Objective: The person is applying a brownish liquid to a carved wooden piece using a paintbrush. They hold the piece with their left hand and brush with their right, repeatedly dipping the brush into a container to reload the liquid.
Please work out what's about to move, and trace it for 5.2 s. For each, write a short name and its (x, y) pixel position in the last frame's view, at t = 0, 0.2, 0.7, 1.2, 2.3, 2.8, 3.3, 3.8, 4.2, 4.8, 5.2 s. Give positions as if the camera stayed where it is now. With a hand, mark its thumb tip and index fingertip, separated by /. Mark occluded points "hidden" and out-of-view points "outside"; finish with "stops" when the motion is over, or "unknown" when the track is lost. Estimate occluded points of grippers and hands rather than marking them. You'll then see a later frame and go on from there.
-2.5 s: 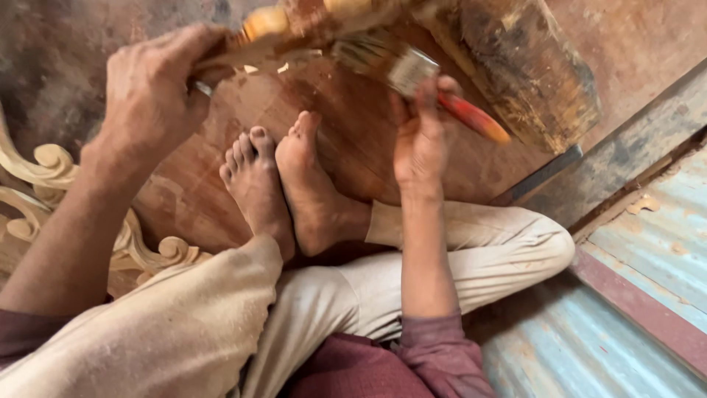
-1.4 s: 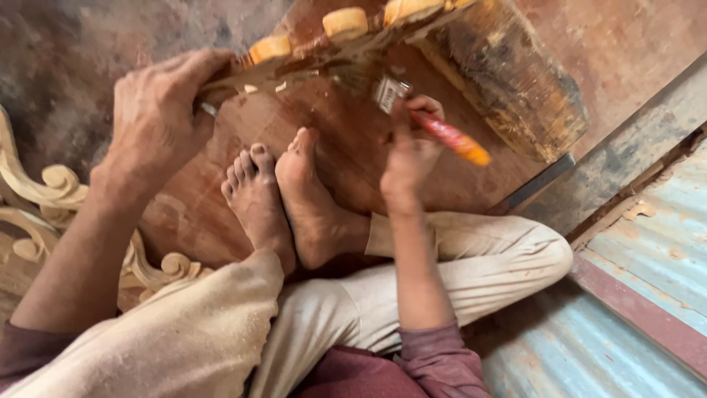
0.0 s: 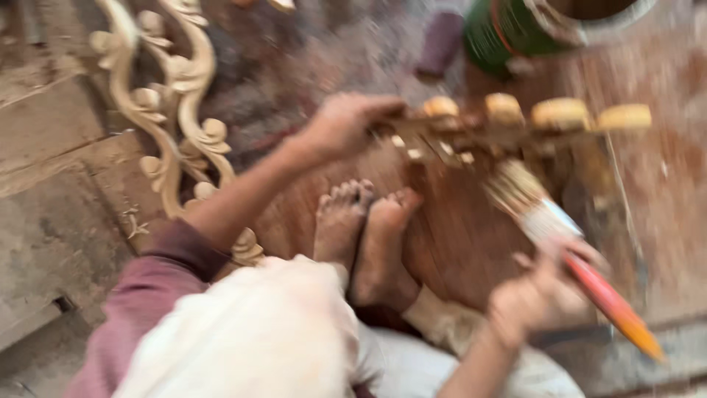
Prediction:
carved wooden leaf ornament: (503, 133) (502, 140) (471, 157) (442, 110) (391, 145) (415, 161) (532, 177) (600, 168) (610, 181) (644, 215) (640, 204)
paintbrush with red-orange handle: (566, 249) (663, 195) outside (597, 10) (681, 75) (670, 189) (705, 361) (596, 264) (600, 272) (583, 280) (587, 282)
left hand: (384, 130)/(402, 103) (383, 139)/(401, 118) (368, 176)/(383, 148) (341, 144)/(354, 120) (326, 172)/(356, 183) (341, 178)/(353, 176) (409, 180)/(426, 159) (487, 170)/(506, 147) (486, 176)/(506, 153) (477, 185)/(513, 168) (484, 182)/(512, 165)
right hand: (553, 240)/(571, 249) (638, 204)/(663, 208) outside (598, 26)/(599, 16) (706, 79)/outside (702, 220)/(691, 214) outside (587, 272)/(602, 282) (600, 282)/(612, 290) (578, 269)/(591, 281) (581, 278)/(593, 288)

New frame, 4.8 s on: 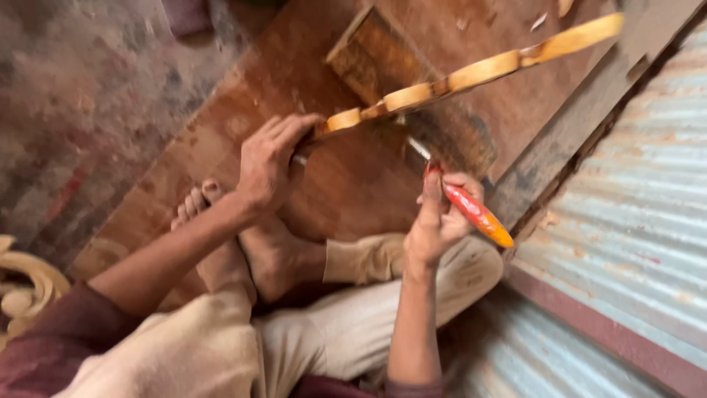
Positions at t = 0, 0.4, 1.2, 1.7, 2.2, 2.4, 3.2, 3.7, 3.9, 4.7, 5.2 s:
carved wooden leaf ornament: (442, 91) (436, 81) (408, 73) (374, 65) (361, 115) (359, 118) (340, 100) (339, 103) (325, 93) (335, 106) (342, 104)
paintbrush with red-orange handle: (434, 171) (433, 175) (469, 153) (472, 135) (568, 236) (517, 214) (482, 170) (494, 180) (444, 131) (463, 211) (441, 217)
left hand: (304, 142)/(320, 109) (308, 135)/(317, 107) (305, 133)/(306, 102) (295, 132)/(298, 105) (272, 159)/(284, 185) (274, 171)/(289, 189) (270, 186)/(300, 192) (271, 181)/(297, 186) (271, 179)/(297, 184) (276, 169)/(297, 175) (273, 173)/(291, 179)
right hand: (426, 165)/(440, 168) (427, 175)/(439, 177) (450, 146)/(461, 149) (475, 142)/(484, 142) (582, 250)/(590, 251) (517, 221)/(534, 225) (470, 172)/(477, 163) (476, 175)/(501, 175) (442, 140)/(460, 138) (460, 222)/(477, 224) (432, 230)/(449, 231)

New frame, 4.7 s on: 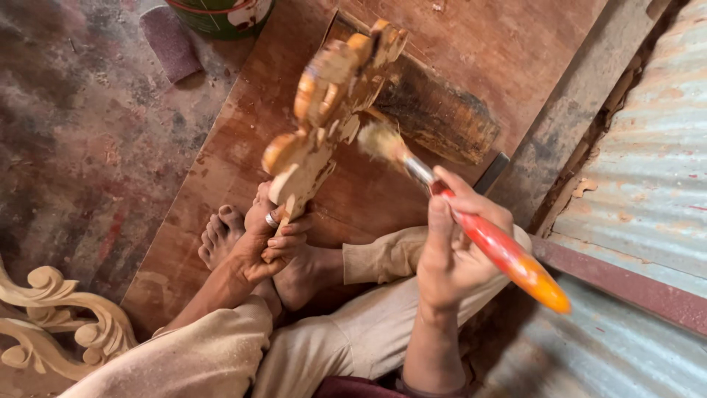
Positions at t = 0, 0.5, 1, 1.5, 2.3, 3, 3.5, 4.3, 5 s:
carved wooden leaf ornament: (329, 116) (336, 113) (340, 103) (323, 99) (345, 91) (301, 100) (311, 98) (299, 101) (302, 106)
paintbrush with red-orange handle: (442, 192) (422, 202) (401, 212) (420, 213) (444, 225) (395, 207) (348, 192) (441, 221) (361, 263)
left hand: (285, 184)/(306, 186) (283, 188)/(302, 191) (284, 184)/(300, 188) (283, 181)/(299, 186) (292, 181)/(300, 192) (257, 159)/(271, 180) (268, 160)/(282, 181) (281, 167)/(297, 177) (284, 173)/(303, 169)
right hand: (441, 203)/(458, 203) (414, 216)/(433, 215) (386, 211)/(401, 212) (414, 226)/(426, 229) (435, 238)/(463, 238) (377, 206)/(401, 206) (342, 202)/(357, 202) (431, 230)/(456, 220) (348, 258)/(365, 261)

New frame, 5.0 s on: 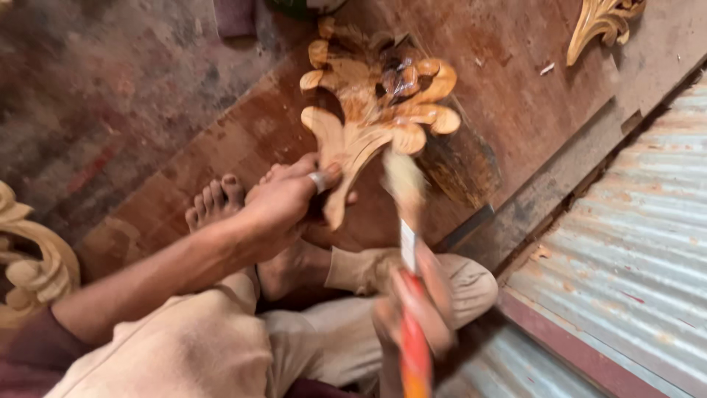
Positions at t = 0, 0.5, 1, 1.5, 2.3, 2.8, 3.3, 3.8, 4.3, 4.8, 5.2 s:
carved wooden leaf ornament: (370, 105) (366, 95) (335, 102) (270, 102) (273, 80) (285, 80) (316, 80) (320, 81) (308, 113) (259, 126) (251, 117)
paintbrush with red-orange handle: (411, 271) (405, 238) (380, 260) (432, 242) (308, 208) (322, 224) (350, 270) (337, 291) (398, 246) (411, 239) (425, 231)
left hand: (331, 163)/(344, 164) (348, 163)/(353, 169) (257, 151)/(284, 151) (201, 156)/(228, 167) (214, 150)/(221, 164) (229, 144)/(242, 159) (246, 131)/(268, 147) (245, 137)/(267, 157) (258, 156)/(274, 181) (193, 194)/(187, 164) (204, 148)/(179, 121)
right hand: (399, 263)/(416, 271) (400, 240)/(412, 241) (374, 260)/(395, 266) (414, 249)/(440, 255) (319, 228)/(326, 236) (319, 248)/(341, 251) (352, 290)/(364, 293) (343, 326)/(338, 311) (408, 285)/(409, 276) (403, 252)/(421, 262) (418, 247)/(436, 262)

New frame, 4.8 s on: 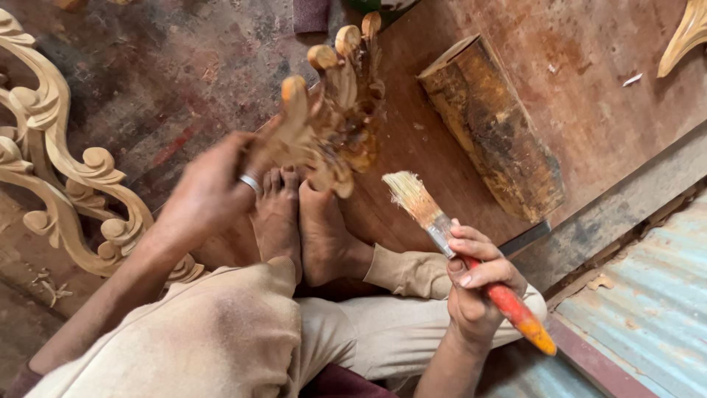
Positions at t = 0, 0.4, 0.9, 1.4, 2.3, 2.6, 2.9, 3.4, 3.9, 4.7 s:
carved wooden leaf ornament: (326, 122) (328, 113) (332, 104) (326, 97) (325, 109) (305, 88) (276, 75) (271, 105) (260, 116) (511, 168)
paintbrush with red-orange handle: (462, 254) (482, 248) (414, 259) (442, 190) outside outside outside outside (591, 68) (670, 247)
left hand: (258, 179)/(257, 150) (281, 138)/(264, 110) (280, 141)/(282, 108) (283, 140)/(275, 104) (298, 148)/(300, 104) (269, 144)/(273, 97) (229, 133)/(227, 87) (193, 104)/(183, 80) (29, 54)/(73, 75) (430, 137)/(438, 140)
right hand: (451, 265)/(469, 279) (472, 264)/(489, 281) (398, 260)/(422, 279) (412, 188)/(431, 204) outside outside outside (501, 3)/outside (620, 97)/(595, 82) (669, 249)/(677, 253)

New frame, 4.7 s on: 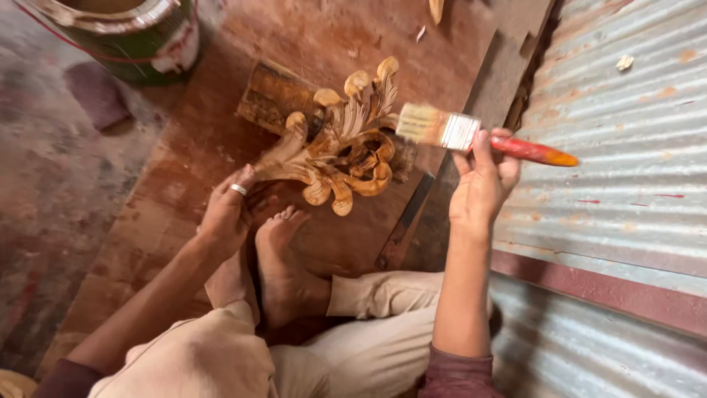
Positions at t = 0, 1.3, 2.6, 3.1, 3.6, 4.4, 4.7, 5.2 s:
carved wooden leaf ornament: (337, 149) (337, 151) (343, 153) (340, 168) stops
paintbrush with red-orange handle: (482, 138) (397, 104) (418, 57) (355, 39) (393, 54) (344, 44) (382, 58) (356, 125)
left hand: (246, 169)/(261, 166) (251, 171)/(268, 175) (264, 223)/(261, 197) (260, 210)/(237, 203) (268, 205)/(242, 198) (272, 209)/(251, 200) (275, 207)/(254, 197) (269, 203)/(247, 198)
right hand: (481, 140)/(491, 140) (375, 98)/(376, 99) (389, 52)/(394, 55) (354, 42)/(342, 43) (384, 62)/(375, 66) (342, 61)/(339, 61) (356, 58)/(352, 57) (350, 121)/(351, 121)

